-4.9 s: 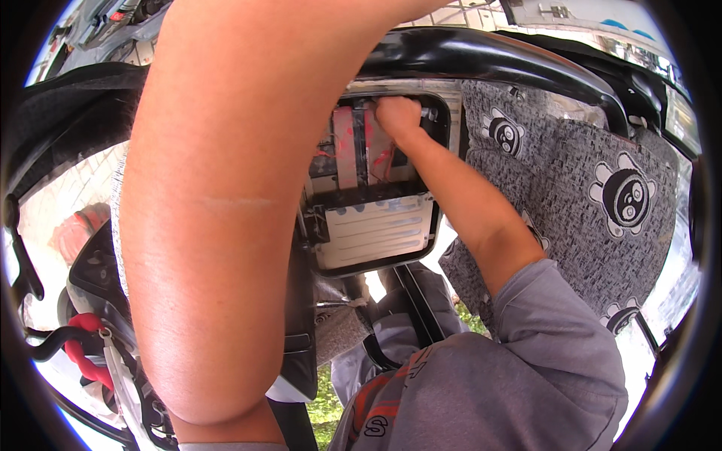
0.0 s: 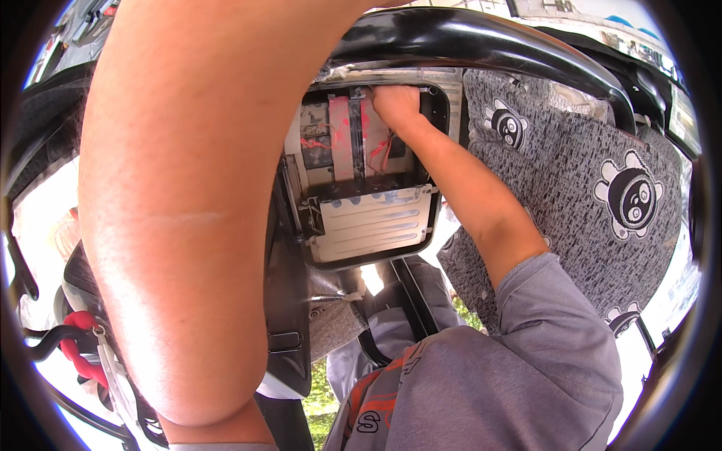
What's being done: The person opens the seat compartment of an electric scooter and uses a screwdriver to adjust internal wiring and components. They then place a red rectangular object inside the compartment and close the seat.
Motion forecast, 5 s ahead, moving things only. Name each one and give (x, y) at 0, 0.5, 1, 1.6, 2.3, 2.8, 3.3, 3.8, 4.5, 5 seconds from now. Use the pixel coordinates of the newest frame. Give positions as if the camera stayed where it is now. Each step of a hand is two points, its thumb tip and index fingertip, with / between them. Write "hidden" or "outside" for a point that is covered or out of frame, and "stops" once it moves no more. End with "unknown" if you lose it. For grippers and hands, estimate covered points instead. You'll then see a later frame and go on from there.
silver wrench: (368, 94) (360, 105) (311, 108) (371, 98) (370, 98) (357, 105) (371, 97) (363, 103) (367, 103) (373, 98)
right hand: (364, 89)/(372, 82) (360, 97)/(358, 103) (329, 92)/(324, 85) (372, 98)/(378, 104) (368, 98)/(373, 107) (355, 103)/(345, 110) (371, 97)/(380, 101) (358, 100)/(351, 114) (362, 100)/(365, 107) (371, 96)/(382, 98)

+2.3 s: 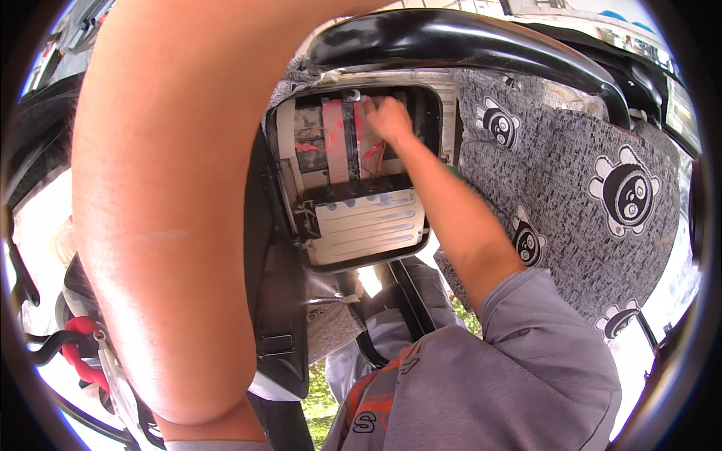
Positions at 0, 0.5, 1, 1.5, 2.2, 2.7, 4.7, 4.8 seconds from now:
silver wrench: (363, 100) (350, 107) (364, 99) (357, 105) (361, 105) (367, 99) stops
right hand: (362, 100)/(367, 108) (349, 106)/(339, 113) (364, 99)/(374, 103) (352, 102)/(345, 116) (356, 102)/(359, 109) (365, 98)/(376, 100) (364, 93)/(373, 83) (367, 93)/(377, 90)

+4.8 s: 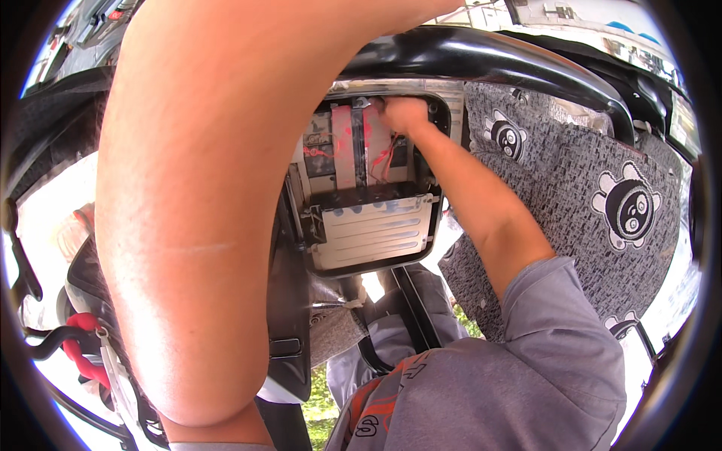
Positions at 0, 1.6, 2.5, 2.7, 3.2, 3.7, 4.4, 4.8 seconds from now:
silver wrench: (373, 104) hidden (366, 111) (355, 115) (371, 104) (368, 103) (368, 112) (360, 116)
right hand: (375, 100)/(385, 98) (353, 116)/(334, 116) (372, 109)/(377, 115) (354, 112)/(339, 122) (372, 103)/(380, 93) (366, 93)/(376, 82) (370, 109)/(374, 121) (359, 110)/(350, 120)

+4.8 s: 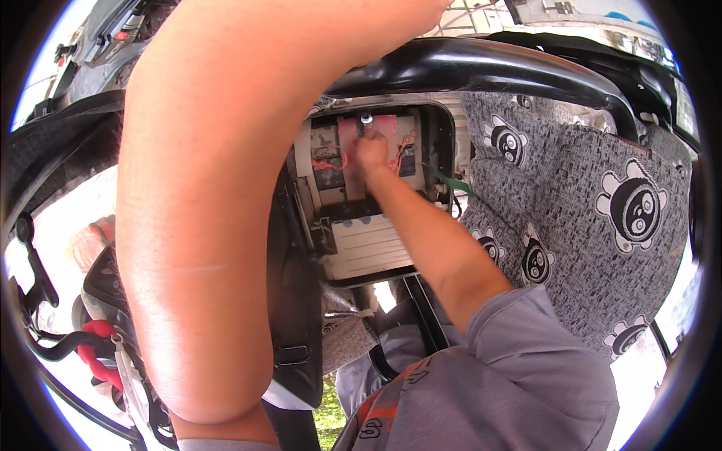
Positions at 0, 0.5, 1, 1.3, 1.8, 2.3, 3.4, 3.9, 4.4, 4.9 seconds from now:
silver wrench: (367, 126) (384, 189) (572, 399) (567, 336) (569, 249) (561, 235) hidden (591, 236) (650, 302) (640, 299)
hinged black seat with gray cover: (288, 299) (288, 299) (288, 299) (290, 296) (366, 287) (369, 257) (345, 285) (424, 305) (624, 365) (624, 365)
tool bunch (Y socket wrench, pliers, green screwdriver): hidden hidden hidden (575, 217) (575, 217) (572, 212) (579, 192) (591, 237) (651, 308) (644, 288)
left hand: outside outside (156, 197)/(111, 118) (221, 334)/(153, 308) (341, 312)/(296, 319) (380, 268)/(386, 252) (388, 332)/(346, 340) (451, 338)/(438, 319) (630, 363)/(635, 317) (647, 276)/(641, 274)
right hand: (365, 121)/(357, 131) (369, 196)/(358, 203) (572, 404)/(558, 402) (561, 335)/(554, 341) (563, 250)/(560, 251) (554, 235)/(553, 238) (552, 193)/(554, 199) (573, 236)/(572, 236) (625, 321)/(629, 307) (619, 316)/(626, 294)

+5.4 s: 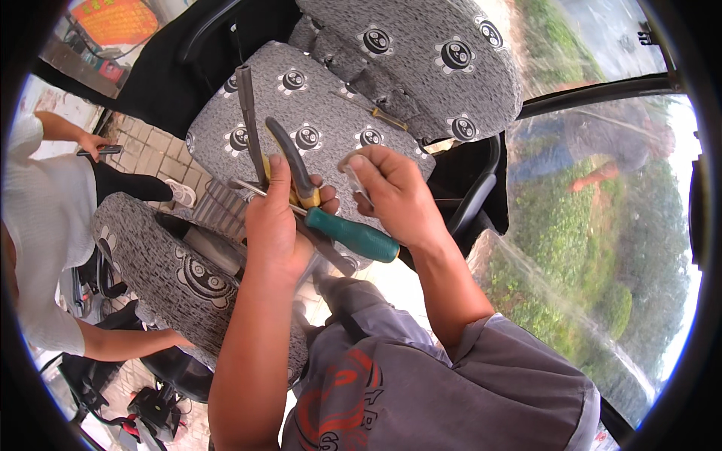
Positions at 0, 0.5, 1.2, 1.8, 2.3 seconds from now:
silver wrench: (359, 185) (313, 169) (326, 184) (383, 262) (397, 342)
tool bunch (Y socket wrench, pliers, green screwdriver): (293, 197) (317, 204) (317, 194) (359, 261) (389, 338)
small yellow screwdriver: (381, 115) (381, 115) hidden hidden (421, 361)
left hand: (275, 157)/(302, 172) (314, 163)/(339, 176) (343, 177)/(354, 182) (398, 196)/(407, 221) (403, 329)/(412, 322)
right hand: (356, 158)/(346, 174) (322, 135)/(320, 128) (371, 132)/(385, 124) (419, 257)/(406, 250) (430, 343)/(412, 328)

